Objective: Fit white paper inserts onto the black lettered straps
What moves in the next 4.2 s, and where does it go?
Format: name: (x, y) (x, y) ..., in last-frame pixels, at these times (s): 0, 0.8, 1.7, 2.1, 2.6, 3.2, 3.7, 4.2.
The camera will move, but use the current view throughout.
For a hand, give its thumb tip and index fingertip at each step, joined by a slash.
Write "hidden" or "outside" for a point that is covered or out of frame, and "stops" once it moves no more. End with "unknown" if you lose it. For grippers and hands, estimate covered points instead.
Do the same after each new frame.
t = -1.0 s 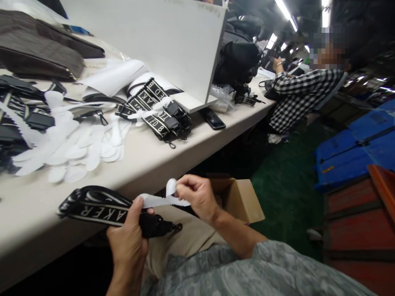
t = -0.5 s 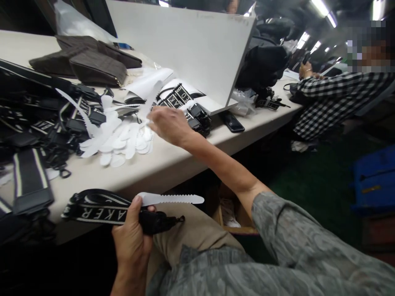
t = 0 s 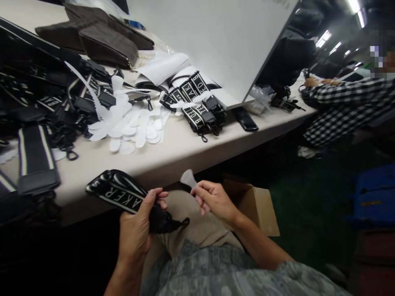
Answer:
black lettered strap: (131, 200) (189, 203) (184, 208) (183, 214) (177, 211) (183, 217) (181, 216) (179, 220)
white serrated paper insert: (193, 184) (208, 164) (177, 200) (169, 202) (167, 212) (175, 218) (172, 214) (169, 212)
left hand: (158, 189)/(159, 192) (186, 211)/(184, 208) (185, 215)/(169, 199) (183, 221)/(166, 203) (175, 219)/(168, 210) (179, 224)/(174, 214) (176, 221)/(170, 217) (168, 209)/(164, 210)
right hand: (192, 187)/(190, 196) (190, 186)/(190, 184) (186, 206)/(185, 213) (182, 211)/(183, 218) (183, 217)/(186, 212) (183, 225)/(181, 226) (173, 217)/(174, 216) (169, 213)/(169, 218)

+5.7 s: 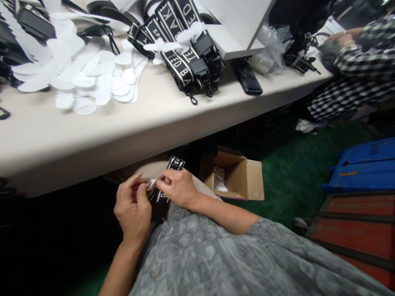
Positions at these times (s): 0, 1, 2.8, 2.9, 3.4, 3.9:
black lettered strap: (165, 189) (162, 185) outside outside outside outside
left hand: (146, 183)/(145, 175) (151, 176)/(149, 180) unknown
right hand: (156, 181)/(157, 183) (157, 188)/(159, 192) outside outside/(209, 9) (131, 106)/(108, 102) (125, 130)/(110, 132)

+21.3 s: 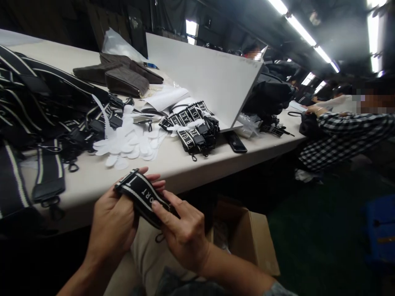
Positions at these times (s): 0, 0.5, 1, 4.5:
black lettered strap: (145, 200) (132, 198) (148, 211) (146, 233)
right hand: (163, 223)/(152, 204) (146, 221)/(152, 183) (134, 245)/(136, 220) (120, 237)/(135, 229)

